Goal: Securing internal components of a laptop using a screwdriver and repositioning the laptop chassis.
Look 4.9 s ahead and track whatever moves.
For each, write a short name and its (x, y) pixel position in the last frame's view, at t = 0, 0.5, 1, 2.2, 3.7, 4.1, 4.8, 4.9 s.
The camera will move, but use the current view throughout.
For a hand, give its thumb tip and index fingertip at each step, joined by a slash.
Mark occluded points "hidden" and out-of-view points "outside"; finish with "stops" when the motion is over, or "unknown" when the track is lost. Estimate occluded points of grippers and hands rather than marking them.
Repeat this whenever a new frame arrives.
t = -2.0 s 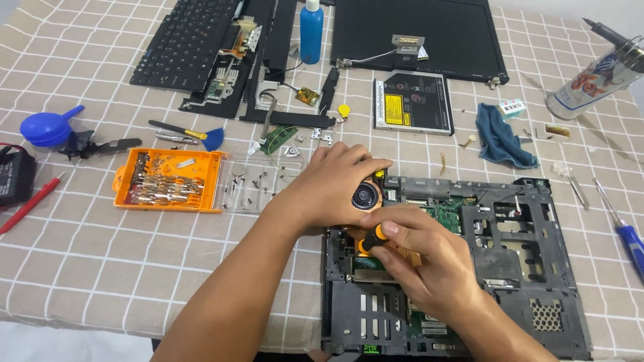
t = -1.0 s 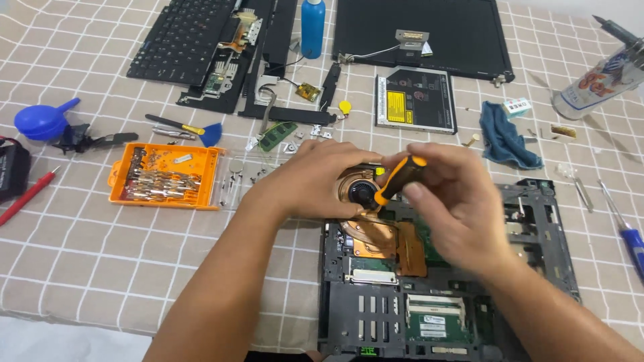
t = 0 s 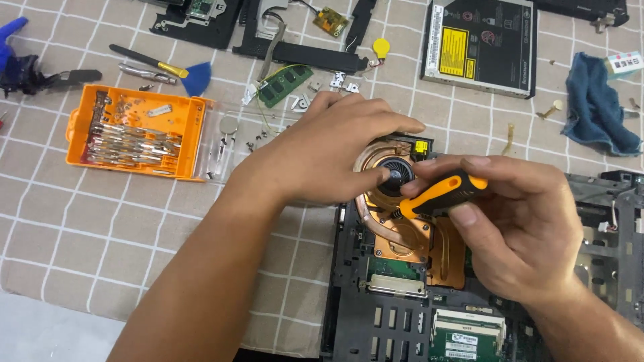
orange and black screwdriver: (437, 196) (421, 223) (423, 218) (421, 228) stops
left hand: (385, 175)/(422, 132) (389, 145)/(412, 122) (381, 137)/(405, 119) stops
right hand: (464, 210)/(477, 171) (450, 237)/(448, 208) (446, 234)/(453, 191) (441, 246)/(453, 218) (442, 241)/(449, 206) (432, 238)/(440, 202) (422, 243)/(438, 207) (418, 238)/(436, 204)

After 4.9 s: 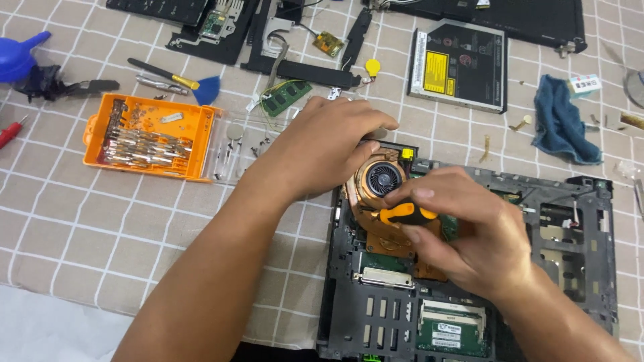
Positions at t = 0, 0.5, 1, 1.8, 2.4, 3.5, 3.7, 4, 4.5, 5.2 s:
orange and black screwdriver: (404, 213) (536, 149) outside outside outside outside outside outside outside hidden
laptop chassis with copper heatsink: (469, 268) (469, 268) (469, 268) (477, 267) (534, 290) (590, 271) outside outside hidden outside
left hand: (375, 144)/(395, 128) (382, 143)/(400, 126) (391, 142)/(384, 144) (378, 265)/(329, 213) (386, 321)/(323, 244) unknown
right hand: (405, 229)/(419, 196) (546, 149)/(613, 149) outside (570, 303)/(589, 263) outside unknown

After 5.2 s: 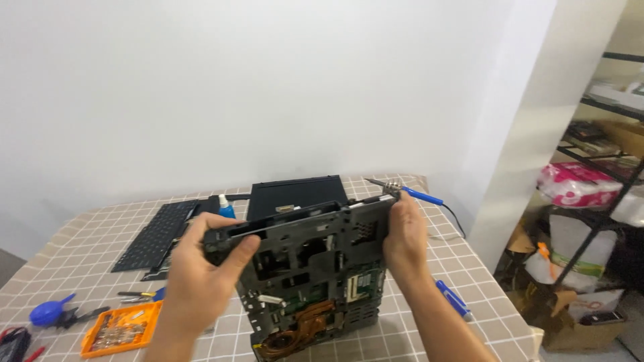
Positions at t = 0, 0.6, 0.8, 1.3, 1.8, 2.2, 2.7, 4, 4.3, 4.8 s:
laptop chassis with copper heatsink: (312, 277) (317, 273) (318, 273) (310, 271) (278, 273) (261, 325) (225, 347) (208, 344) (207, 344) (214, 339)
left hand: (254, 238)/(243, 231) (374, 210)/(346, 200) (374, 208)/(353, 195) (362, 197)/(358, 188) (237, 228)/(246, 209) outside/(153, 337) outside outside/(153, 358) outside/(155, 359) outside
right hand: (395, 205)/(383, 200) (393, 213)/(371, 222) (395, 204)/(373, 211) (375, 229)/(364, 234) (317, 260)/(323, 240) (242, 337)/(253, 306) outside/(235, 321) (236, 353)/(228, 344) (230, 355)/(229, 342) (223, 354)/(223, 346)

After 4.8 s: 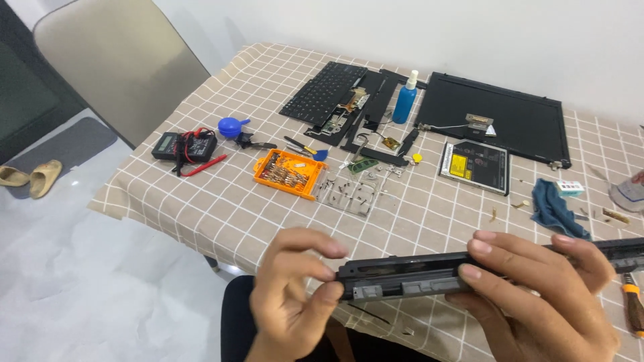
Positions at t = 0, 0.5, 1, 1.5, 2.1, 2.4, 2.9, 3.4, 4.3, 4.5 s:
laptop chassis with copper heatsink: (483, 271) (496, 275) (532, 284) (512, 289) (516, 282) (500, 282) (491, 290) (534, 287) (524, 275) (528, 281)
left hand: (332, 279)/(327, 272) (355, 284)/(366, 285) (355, 341)/(370, 296) (397, 325)/(375, 292) (390, 306)/(379, 276) (384, 298)/(388, 262) (419, 317)/(411, 275) (423, 307)/(413, 277) (412, 279)/(399, 256) (417, 290)/(407, 264)
right hand: (459, 282)/(461, 273) (455, 296)/(476, 284) (456, 303)/(500, 277) (456, 302)/(475, 285) (452, 289)/(484, 254) (454, 288)/(468, 253) (452, 305)/(461, 267) (489, 295)/(501, 267) (514, 278)/(530, 233) (478, 307)/(494, 242)

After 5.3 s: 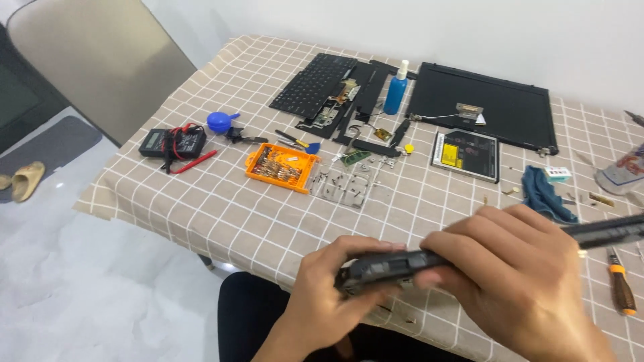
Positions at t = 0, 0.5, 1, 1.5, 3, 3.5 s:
laptop chassis with copper heatsink: (478, 256) (509, 236) (509, 168) (534, 155) (469, 280) (467, 278)
left hand: (399, 289)/(387, 247) (378, 259)/(365, 246) (311, 210)/(283, 146) (422, 338)/(400, 267) (359, 301)/(382, 319) (360, 298)/(382, 342)
right hand: (415, 276)/(430, 247) (414, 249)/(426, 217) (634, 140)/outside outside outside outside

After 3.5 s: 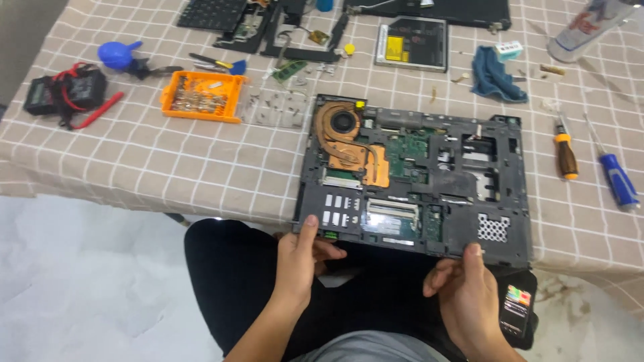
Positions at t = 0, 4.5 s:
blue-handled screwdriver: (614, 173) (375, 73)
left hand: (312, 219)/(339, 253) (325, 193)/(335, 184)
right hand: (478, 245)/(440, 267) (388, 89)/(396, 54)

